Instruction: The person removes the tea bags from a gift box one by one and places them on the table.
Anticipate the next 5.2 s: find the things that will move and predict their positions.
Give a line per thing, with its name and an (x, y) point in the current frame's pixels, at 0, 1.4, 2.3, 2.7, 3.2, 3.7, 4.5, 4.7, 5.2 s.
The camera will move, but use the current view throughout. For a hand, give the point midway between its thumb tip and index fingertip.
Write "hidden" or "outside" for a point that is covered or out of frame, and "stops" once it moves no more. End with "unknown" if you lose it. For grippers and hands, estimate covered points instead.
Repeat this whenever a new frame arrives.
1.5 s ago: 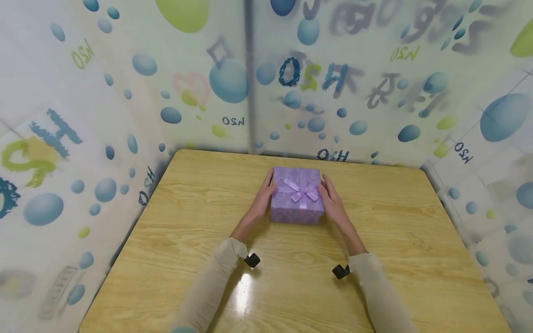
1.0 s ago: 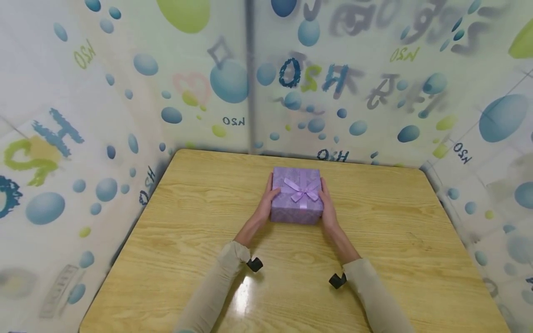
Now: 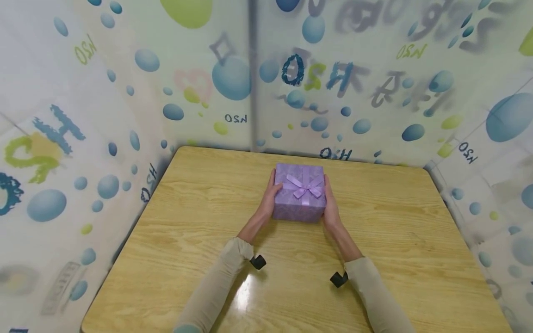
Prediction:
purple gift box lid with bow: (300, 186) (300, 183) (296, 177) (293, 177) (289, 173) (272, 173) (243, 174) (238, 175) (232, 182)
left hand: (273, 175) (274, 173) (269, 167) (266, 165) (260, 164) (243, 162) (216, 165) (210, 166) (204, 173)
right hand: (322, 179) (323, 176) (318, 168) (312, 168) (307, 166) (289, 163) (258, 165) (251, 167) (242, 181)

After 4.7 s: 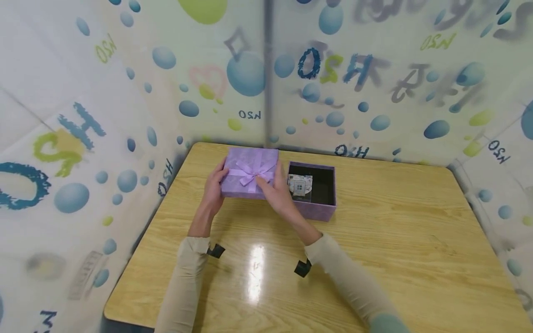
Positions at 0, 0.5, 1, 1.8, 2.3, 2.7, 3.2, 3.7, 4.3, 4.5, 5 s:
purple gift box lid with bow: (251, 172) (245, 179) (247, 185) stops
left hand: (224, 162) (218, 169) (222, 176) (224, 177) (222, 179) (221, 173) (273, 169) (286, 171) (285, 177) stops
right hand: (264, 165) (255, 178) (257, 185) (258, 187) (241, 198) (250, 206) (301, 187) (330, 180) (311, 176) (306, 177) (301, 183)

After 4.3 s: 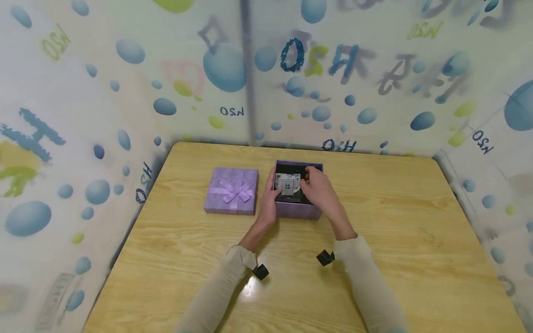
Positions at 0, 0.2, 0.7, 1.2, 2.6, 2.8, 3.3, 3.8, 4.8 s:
white and black tea bag: (287, 187) (287, 187) (286, 186) (287, 186) (287, 178) (288, 178) (287, 177) (287, 177) (297, 172)
right hand: (299, 175) (293, 176) (289, 182) (289, 181) (291, 167) (291, 167) (290, 167) (290, 166) (301, 159)

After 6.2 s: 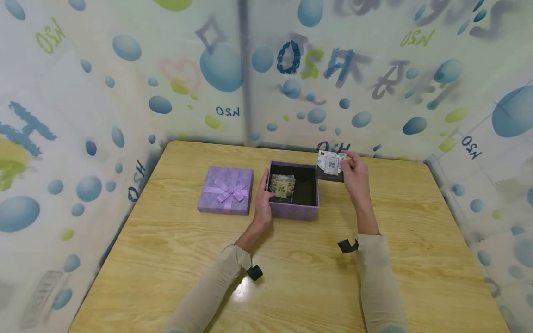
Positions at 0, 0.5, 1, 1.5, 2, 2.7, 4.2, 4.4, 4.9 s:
white and black tea bag: (331, 166) (337, 167) (338, 172) (335, 177) (334, 179) (333, 180) (327, 179) stops
right hand: (339, 156) (344, 157) (345, 163) (342, 168) (341, 173) (342, 174) (312, 166) (303, 170) (289, 177)

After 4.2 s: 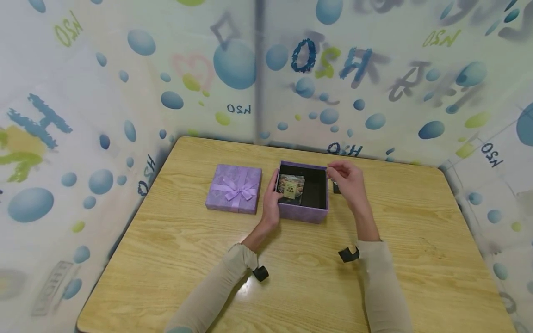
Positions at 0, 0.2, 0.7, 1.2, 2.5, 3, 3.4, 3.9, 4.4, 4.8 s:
yellow-label patterned tea bag: (291, 189) (291, 189) (291, 189) (291, 189) (289, 190) (288, 185) (289, 182) (297, 177) (311, 173) (326, 167)
right hand: (323, 168) (314, 171) (299, 178) (296, 180) (292, 192) (289, 180) (291, 175) (302, 168) (317, 162) (334, 159)

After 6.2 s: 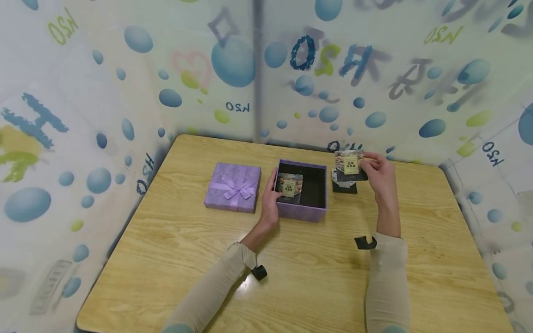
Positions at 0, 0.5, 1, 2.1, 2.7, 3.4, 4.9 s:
yellow-label patterned tea bag: (351, 166) (362, 168) (372, 173) (372, 183) stops
right hand: (359, 156) (371, 159) (380, 166) (382, 177) (380, 180) (377, 167) (295, 174)

